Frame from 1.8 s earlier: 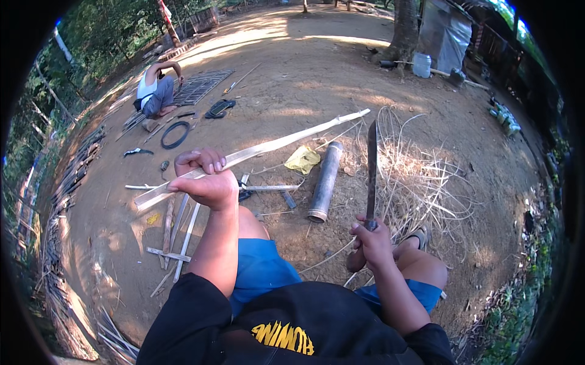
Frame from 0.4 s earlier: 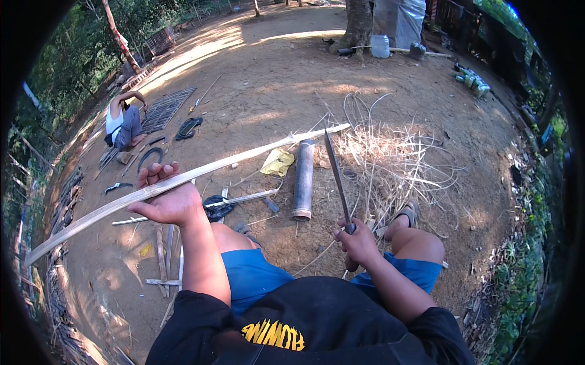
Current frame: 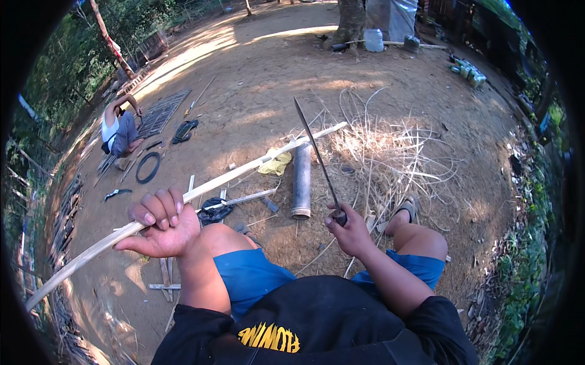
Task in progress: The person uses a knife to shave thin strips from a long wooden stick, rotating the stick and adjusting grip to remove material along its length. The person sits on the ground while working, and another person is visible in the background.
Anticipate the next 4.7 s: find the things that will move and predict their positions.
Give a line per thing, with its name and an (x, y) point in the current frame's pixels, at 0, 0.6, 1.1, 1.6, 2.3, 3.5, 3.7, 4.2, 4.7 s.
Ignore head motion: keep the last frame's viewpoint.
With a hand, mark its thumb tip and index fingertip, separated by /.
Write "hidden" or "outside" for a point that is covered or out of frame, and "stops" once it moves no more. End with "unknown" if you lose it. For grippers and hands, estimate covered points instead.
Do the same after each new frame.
long bamboo strip: (194, 194) (231, 215) (229, 212) (230, 209) (219, 195) (221, 211) (223, 214) (236, 224) (234, 207)
machete with dark blade: (324, 169) (294, 176) (283, 174) (253, 197) (291, 158) (262, 180) (255, 193) (299, 181) (290, 183)
left hand: (117, 251)/(151, 223) (142, 321)/(164, 289) (131, 312)/(153, 286) (138, 307)/(157, 281) (144, 259)/(176, 213) (95, 308)/(112, 285) (97, 316)/(113, 290) (112, 329)/(137, 301) (100, 316)/(121, 290)
right hand: (328, 222)/(331, 210) (312, 222)/(317, 211) (309, 213)/(311, 205) (302, 214)/(303, 207) (309, 198)/(312, 190) (297, 232)/(298, 220) (297, 227)/(298, 215) (317, 226)/(321, 219) (313, 221)/(315, 213)

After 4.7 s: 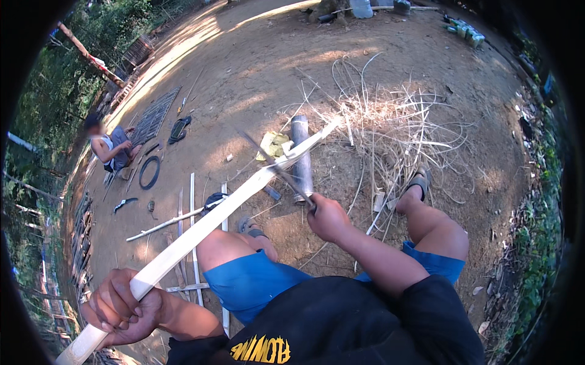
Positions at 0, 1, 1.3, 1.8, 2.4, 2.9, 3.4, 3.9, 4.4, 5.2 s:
long bamboo strip: (207, 224) (192, 214) (196, 216) (191, 222) (186, 237) (189, 242) (188, 240) (190, 236) (193, 229) (212, 191)
machete with dark blade: (282, 173) (198, 196) (169, 227) (226, 190) (200, 213) (220, 210) (268, 184) (277, 186) (287, 169) (274, 171)
left hand: (98, 349)/(111, 324) (83, 322)/(94, 304) (81, 332)/(94, 306) (84, 335)/(96, 307) (92, 347)/(100, 315) (100, 356)/(107, 326) (97, 350)/(106, 320) (98, 347)/(106, 317) (94, 331)/(105, 304) (69, 307)/(83, 282)
right hand: (312, 212)/(314, 203) (264, 233)/(262, 217) (245, 250)/(243, 234) (270, 232)/(271, 221) (268, 254)/(266, 237) (282, 247)/(282, 234) (298, 236)/(300, 225) (306, 223)/(308, 212) (316, 209)/(316, 198) (306, 203)/(307, 197)

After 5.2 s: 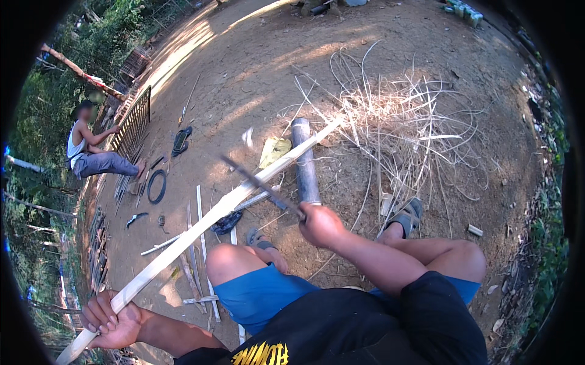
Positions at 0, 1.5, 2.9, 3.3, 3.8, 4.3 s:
long bamboo strip: (201, 225) (205, 188) hidden (153, 189) (132, 225) (104, 238)
machete with dark blade: (268, 191) (319, 137) (334, 137) (345, 166) (322, 153) (246, 139)
left hand: (87, 347)/(94, 326) (40, 305)/(48, 289) unknown
right hand: (304, 223)/(305, 216) (328, 169)/(325, 166) (337, 161)/(340, 163) (340, 194)/(344, 196) (312, 205)/(320, 193) (272, 202)/(280, 196)

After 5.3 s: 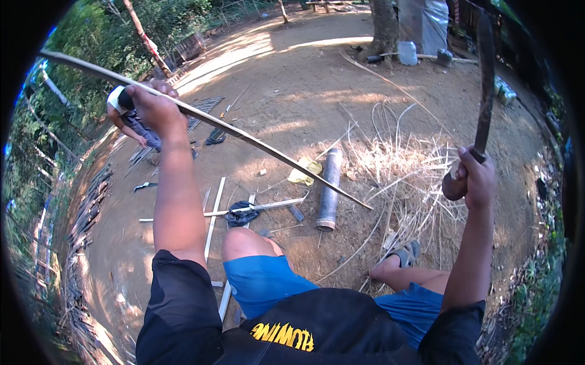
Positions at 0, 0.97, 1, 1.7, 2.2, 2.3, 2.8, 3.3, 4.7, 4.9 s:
long bamboo strip: (197, 113) (236, 163) (234, 162) (234, 180) (233, 182) (232, 183) (236, 173) (236, 165) (224, 141) (219, 126)
machete with dark blade: (485, 105) (341, 201) (341, 201) (334, 199) (346, 211) (354, 210) (334, 203) (364, 219) (357, 263) (369, 253)
left hand: (125, 88)/(150, 85) (111, 134)/(154, 127) (110, 130)/(154, 123) (93, 121)/(136, 113) (90, 124)/(131, 119) (89, 126)/(129, 120) (106, 91)/(135, 100) (118, 83)/(140, 92) (137, 116)/(170, 114) (150, 106)/(173, 95)
right hand: (458, 149)/(460, 153) (340, 237)/(343, 234) (339, 235)/(342, 232) (342, 230)/(344, 227) (352, 237)/(353, 234) (355, 236)/(356, 233) (349, 235)/(349, 232) (362, 241)/(362, 239) (358, 251)/(357, 254) (368, 243)/(367, 244)

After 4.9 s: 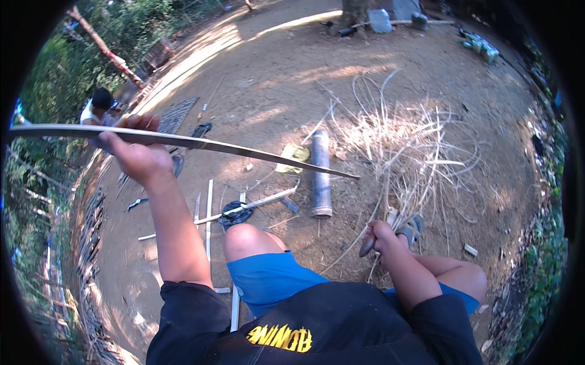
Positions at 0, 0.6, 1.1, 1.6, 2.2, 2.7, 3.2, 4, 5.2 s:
long bamboo strip: (178, 141) (90, 168) (92, 211) (132, 272) (148, 299) (169, 272) (166, 264) (175, 254) (197, 218)
machete with dark blade: (370, 236) (409, 194) (287, 172) (213, 231) (256, 241) (294, 211) (194, 247) (263, 211) (322, 196)
left hand: (100, 140)/(122, 120) (52, 173)/(56, 148) (40, 232)/(47, 207) (51, 318)/(64, 305) (69, 354)/(83, 344) (68, 343)/(76, 326) (59, 333)/(72, 322) (55, 322)/(71, 311) (32, 276)/(51, 275)
right hand: (368, 225)/(367, 227) (388, 216)/(411, 194) (309, 238)/(314, 224) (272, 288)/(268, 268) (299, 282)/(297, 263) (313, 262)/(315, 249) (262, 296)/(252, 273) (304, 258)/(304, 244) (343, 224)/(340, 217)

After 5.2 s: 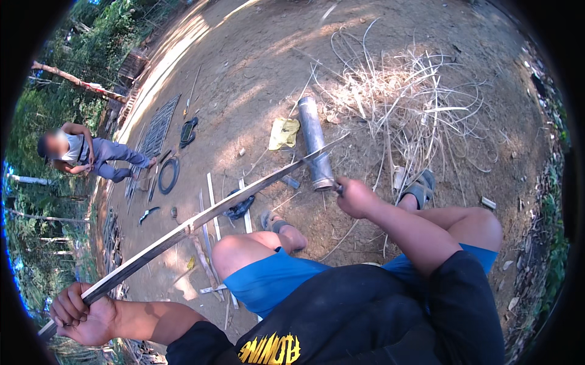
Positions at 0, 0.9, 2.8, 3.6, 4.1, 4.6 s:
long bamboo strip: (183, 230) (180, 195) hidden (142, 249) (121, 265) (130, 313)
machete with dark blade: (315, 172) (296, 152) (362, 147) (312, 152) (321, 153) (297, 172)
left hand: (56, 329)/(69, 324) (29, 260)/(41, 257) unknown
right hand: (343, 199)/(340, 191) (328, 176)/(324, 169) (376, 164)/(379, 165) (329, 200)/(328, 190) (344, 218)/(343, 202) (330, 237)/(330, 220)

